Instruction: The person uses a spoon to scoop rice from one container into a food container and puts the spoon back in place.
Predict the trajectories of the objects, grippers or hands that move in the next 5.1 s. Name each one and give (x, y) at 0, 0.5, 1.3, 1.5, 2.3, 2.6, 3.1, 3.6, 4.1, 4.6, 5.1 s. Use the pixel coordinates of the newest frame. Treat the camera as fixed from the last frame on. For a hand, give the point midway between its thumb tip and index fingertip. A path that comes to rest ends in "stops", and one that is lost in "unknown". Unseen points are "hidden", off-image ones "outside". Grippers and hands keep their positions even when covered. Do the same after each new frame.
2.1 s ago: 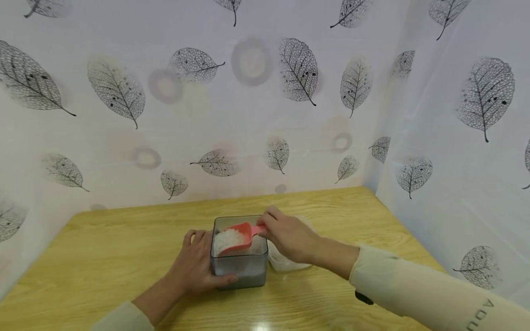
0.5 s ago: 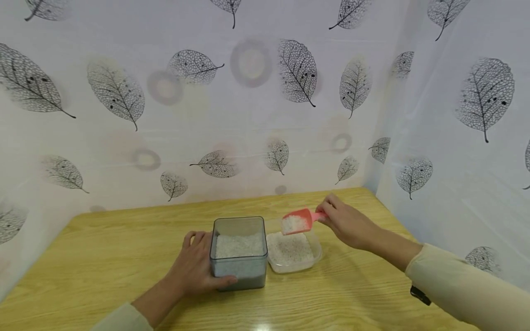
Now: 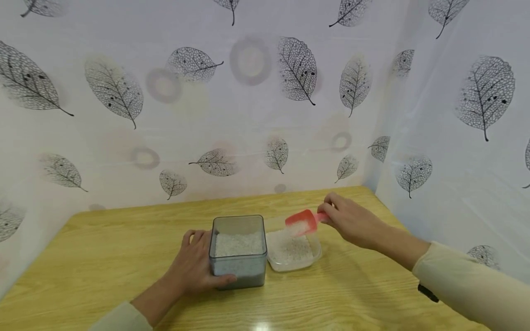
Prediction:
red plastic scoop: (305, 222) (305, 215) (255, 221) (249, 229) (240, 239) (240, 240) (236, 240) (241, 232) (254, 218) (288, 212) (310, 231)
right hand: (319, 218) (322, 209) (269, 209) (260, 217) (249, 237) (248, 239) (246, 236) (257, 227) (274, 214) (306, 211) (324, 226)

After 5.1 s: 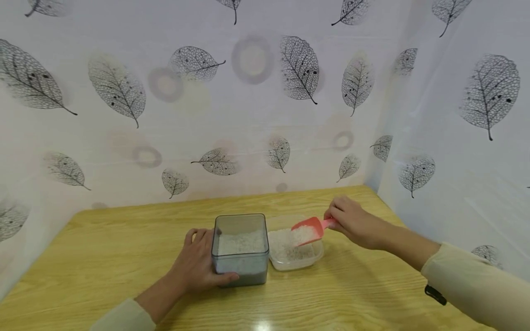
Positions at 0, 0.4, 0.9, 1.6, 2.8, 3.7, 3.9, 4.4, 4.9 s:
red plastic scoop: (311, 230) (320, 229) (303, 212) (247, 227) (236, 245) (242, 236) (249, 229) (273, 210) (303, 208)
right hand: (326, 226) (333, 222) (320, 203) (259, 215) (247, 242) (258, 230) (265, 225) (292, 207) (321, 207)

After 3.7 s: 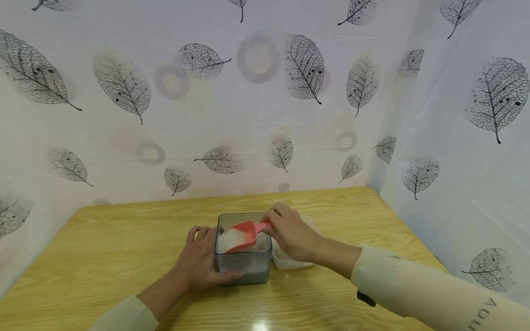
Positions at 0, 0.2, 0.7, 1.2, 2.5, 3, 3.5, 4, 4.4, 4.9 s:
red plastic scoop: (244, 235) (252, 228) (276, 209) (307, 208) (300, 202) (267, 214) (259, 231) (257, 241) (256, 242) (248, 241)
right hand: (261, 229) (268, 224) (296, 207) (325, 207) (321, 197) (276, 203) (259, 217) (258, 228) (258, 231) (249, 235)

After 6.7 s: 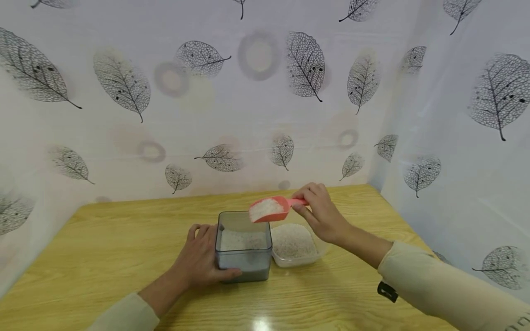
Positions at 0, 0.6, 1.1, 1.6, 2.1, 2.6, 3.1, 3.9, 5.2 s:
red plastic scoop: (274, 209) (301, 217) (303, 234) (307, 217) (273, 202) (247, 226) (244, 240) (240, 236) (275, 209)
right hand: (291, 205) (317, 214) (316, 228) (321, 210) (290, 196) (256, 216) (251, 232) (248, 229) (293, 206)

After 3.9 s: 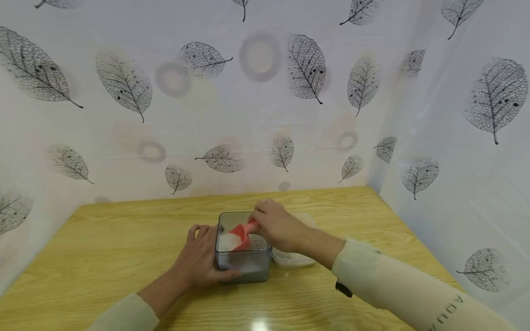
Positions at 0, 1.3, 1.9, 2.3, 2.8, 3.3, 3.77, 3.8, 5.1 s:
red plastic scoop: (240, 236) (275, 210) (302, 212) (300, 217) (297, 199) (263, 217) (245, 239) (244, 239) (240, 236)
right hand: (248, 230) (293, 208) (317, 211) (313, 214) (312, 195) (277, 208) (252, 233) (251, 234) (249, 231)

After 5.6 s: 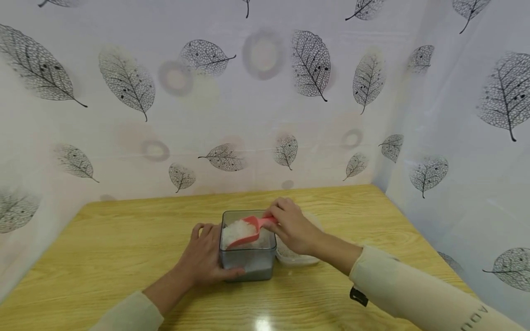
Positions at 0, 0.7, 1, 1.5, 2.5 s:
red plastic scoop: (248, 230) (262, 217) (286, 209) (323, 219) (327, 215)
right hand: (262, 224) (280, 214) (305, 208) (340, 219) (342, 213)

